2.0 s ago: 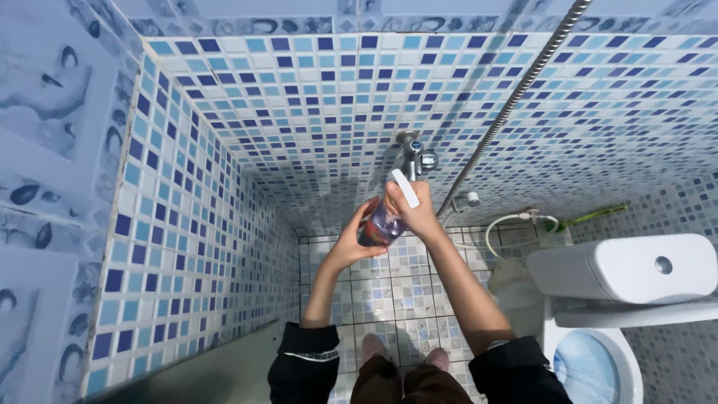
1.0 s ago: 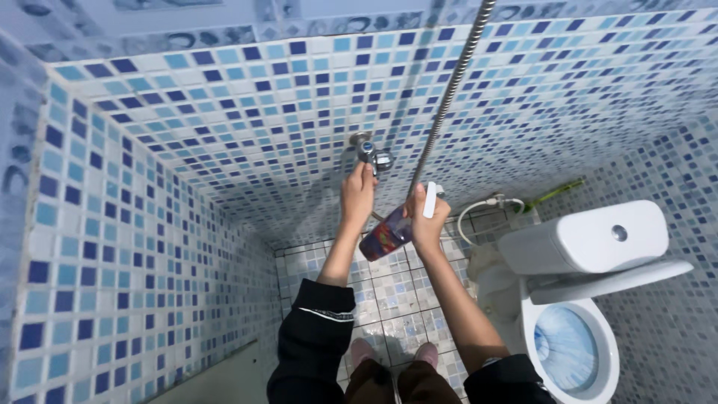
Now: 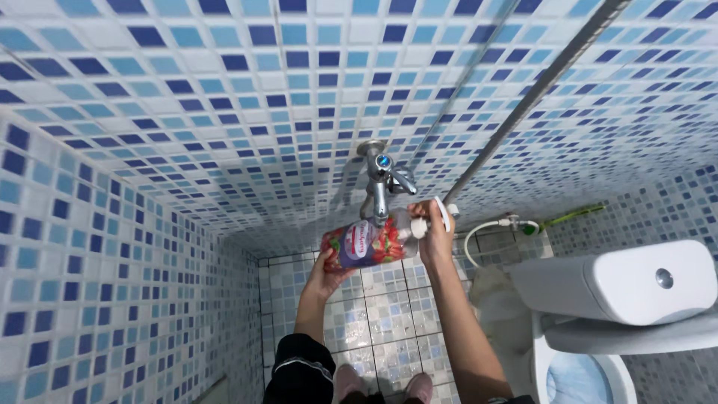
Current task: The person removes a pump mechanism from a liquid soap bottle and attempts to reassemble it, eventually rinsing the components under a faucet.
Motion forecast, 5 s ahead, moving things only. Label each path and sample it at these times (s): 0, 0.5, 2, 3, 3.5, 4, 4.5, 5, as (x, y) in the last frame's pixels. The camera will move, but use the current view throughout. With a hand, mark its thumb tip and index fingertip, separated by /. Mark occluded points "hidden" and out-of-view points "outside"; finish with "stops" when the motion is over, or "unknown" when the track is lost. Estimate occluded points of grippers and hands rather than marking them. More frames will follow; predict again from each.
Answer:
strawberry soap bottle with white pump: (366, 244) (352, 235) (336, 253) (358, 247) (369, 241) (373, 242) (367, 246) (372, 243)
left hand: (330, 251)/(339, 247) (323, 258)/(317, 246) (297, 273)/(294, 254) (322, 266)/(320, 250) (342, 268)/(338, 251) (346, 267)/(340, 250) (333, 257)/(356, 256) (349, 243)/(378, 258)
right hand: (435, 202)/(424, 217) (374, 214)/(404, 203) (374, 208)/(382, 214) (412, 223)/(394, 213) (392, 219)/(407, 203) (417, 218)/(398, 203) (397, 221)/(372, 221) (410, 214)/(384, 191)

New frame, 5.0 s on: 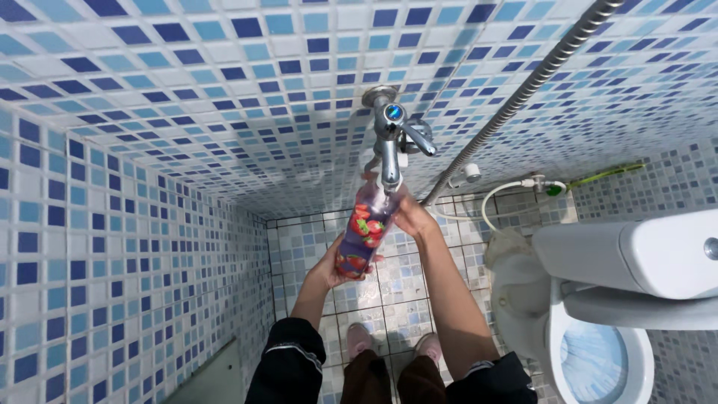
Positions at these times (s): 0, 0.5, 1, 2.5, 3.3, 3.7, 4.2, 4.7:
strawberry soap bottle with white pump: (368, 227) (378, 220) (372, 228) (330, 265) (310, 242) (312, 238) (318, 223) (333, 229)
chrome faucet lever with blue cap: (414, 134) (414, 134) (414, 134) (414, 134) (414, 134) (414, 134) (380, 147) (361, 149)
left hand: (344, 227)/(374, 241) (350, 243)/(358, 230) (367, 263)/(360, 238) (331, 307)/(323, 266) (322, 279)/(309, 253) (326, 270)/(312, 247) (337, 258)/(318, 233) (343, 259)/(332, 232)
right hand: (406, 197)/(379, 173) (385, 203)/(397, 169) (385, 207)/(400, 184) (338, 198)/(330, 200) (343, 206)/(348, 202) (346, 208)/(342, 209) (356, 166)/(380, 110) (343, 234)/(366, 187)

